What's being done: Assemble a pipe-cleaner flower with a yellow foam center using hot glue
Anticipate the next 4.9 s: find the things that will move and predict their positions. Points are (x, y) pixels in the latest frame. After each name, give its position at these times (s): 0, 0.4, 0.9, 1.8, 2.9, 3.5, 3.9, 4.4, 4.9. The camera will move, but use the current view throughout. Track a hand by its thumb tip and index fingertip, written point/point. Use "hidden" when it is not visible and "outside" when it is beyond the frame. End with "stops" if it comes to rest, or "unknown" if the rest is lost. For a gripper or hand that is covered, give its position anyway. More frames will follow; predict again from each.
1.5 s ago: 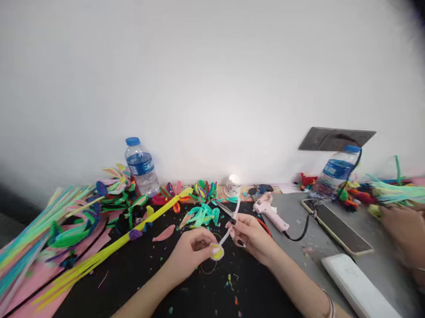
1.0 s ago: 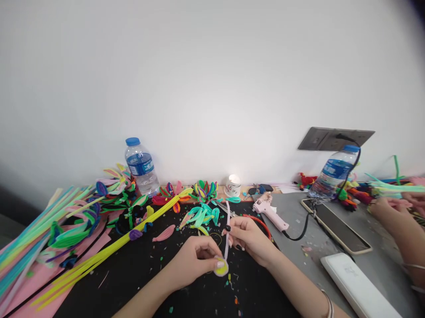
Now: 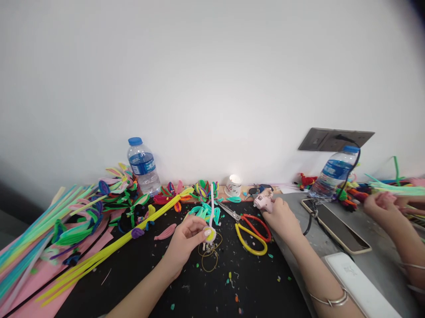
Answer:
pink hot glue gun: (265, 201) (262, 198) (244, 219) stops
right hand: (268, 211)/(272, 207) (253, 206)/(250, 203) (239, 231)/(234, 226) (240, 232)/(236, 230) (240, 227)/(240, 228) (241, 228)/(240, 227) (240, 231)/(234, 228) (240, 227)/(240, 228) (241, 231)/(239, 229)

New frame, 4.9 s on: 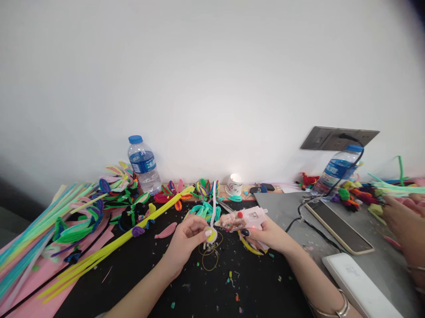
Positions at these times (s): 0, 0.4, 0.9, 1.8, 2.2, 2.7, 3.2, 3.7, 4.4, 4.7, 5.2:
right hand: (242, 230)/(240, 229) (240, 229)/(238, 226) (244, 222)/(245, 225) (243, 222)/(245, 225) (244, 221)/(245, 225) (243, 224)/(245, 227) (239, 234)/(235, 229) (242, 223)/(245, 226) (240, 231)/(235, 230) stops

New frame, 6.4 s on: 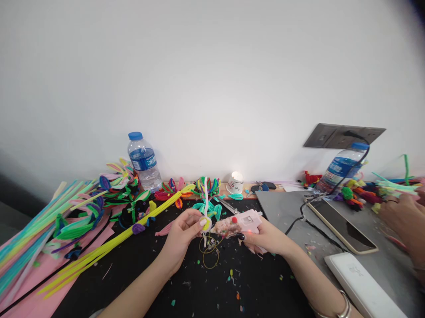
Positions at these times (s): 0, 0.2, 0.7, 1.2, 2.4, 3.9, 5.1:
yellow flower center with pale pink pipe cleaner: (206, 223) (206, 224) (207, 226) (210, 231) (205, 223) stops
right hand: (242, 239)/(234, 237) (240, 235)/(233, 232) (239, 230)/(236, 224) (238, 230)/(234, 224) (239, 238)/(234, 236) (238, 231)/(234, 225) (239, 232)/(234, 226)

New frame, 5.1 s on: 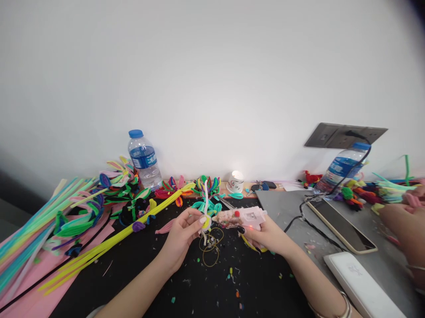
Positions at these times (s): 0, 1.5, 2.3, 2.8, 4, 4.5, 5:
yellow flower center with pale pink pipe cleaner: (206, 223) (210, 231) (210, 231) (210, 231) (211, 232) (212, 233) (219, 251)
pink hot glue gun: (244, 217) (247, 214) (246, 216) (250, 210) (263, 197) (269, 201) (274, 208)
left hand: (206, 219)/(200, 218) (211, 225)/(205, 225) (211, 225)/(205, 226) (210, 226)/(204, 226) (212, 226)/(206, 227) (214, 228)/(208, 228) (224, 246)/(217, 246)
right hand: (239, 231)/(233, 225) (240, 226)/(243, 228) (241, 230)/(236, 225) (242, 219)/(243, 222) (263, 203)/(262, 200) (275, 208)/(279, 208) (243, 215)/(230, 208)

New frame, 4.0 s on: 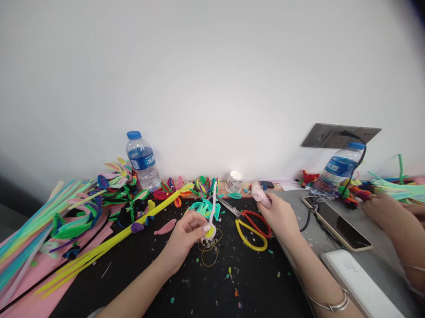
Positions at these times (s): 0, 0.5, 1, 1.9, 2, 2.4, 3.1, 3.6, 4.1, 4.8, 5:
yellow flower center with pale pink pipe cleaner: (210, 231) (212, 232) (219, 250) (208, 224) (208, 224) (207, 222) (206, 220) (208, 222) (209, 224) (211, 225) (209, 222)
pink hot glue gun: (261, 196) (268, 200) (272, 207) stops
left hand: (211, 226)/(205, 227) (214, 227)/(207, 228) (223, 246)/(217, 245) (209, 221)/(203, 221) (208, 220)/(203, 220) (207, 219)/(202, 216) (205, 219)/(201, 214) (208, 221)/(204, 216) (210, 223)/(205, 218) (210, 223)/(206, 218) (208, 220)/(203, 215)
right hand: (261, 202)/(261, 200) (273, 208)/(278, 207) (242, 215)/(229, 207) (236, 217)/(237, 227) (236, 219)/(234, 227) (233, 225)/(228, 231) (227, 233)/(221, 239) (221, 239)/(219, 247) (218, 243)/(215, 252) (214, 242)/(208, 247) (215, 239)/(208, 240)

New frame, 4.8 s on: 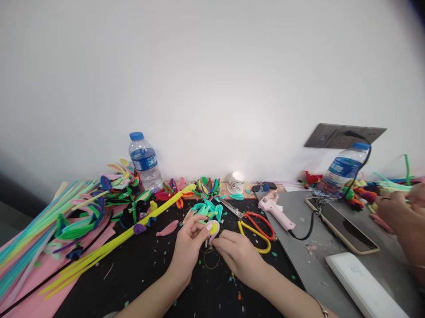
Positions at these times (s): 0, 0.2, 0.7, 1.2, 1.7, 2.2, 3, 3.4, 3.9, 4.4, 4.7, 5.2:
yellow flower center with pale pink pipe cleaner: (213, 227) (211, 224) (216, 225) (219, 226) (221, 227) (219, 236) (214, 232) (213, 230) stops
left hand: (213, 225)/(208, 220) (210, 222)/(205, 216) (214, 224)/(211, 215) (217, 228)/(214, 214) (219, 234)/(216, 215) (218, 237)/(217, 220) (216, 232)/(213, 221) (214, 229)/(212, 224) (215, 232)/(212, 226) (216, 231)/(211, 225) (215, 228)/(207, 222) (214, 227)/(206, 222)
right hand: (217, 244)/(210, 249) (218, 241)/(210, 242) (217, 233)/(220, 238) (220, 230)/(222, 237) (223, 232)/(225, 233) (221, 243)/(225, 243) (220, 244)/(221, 239) (225, 239)/(226, 239) (227, 236)/(227, 238) (228, 234)/(228, 236) (232, 229)/(233, 232) (232, 225)/(234, 229)

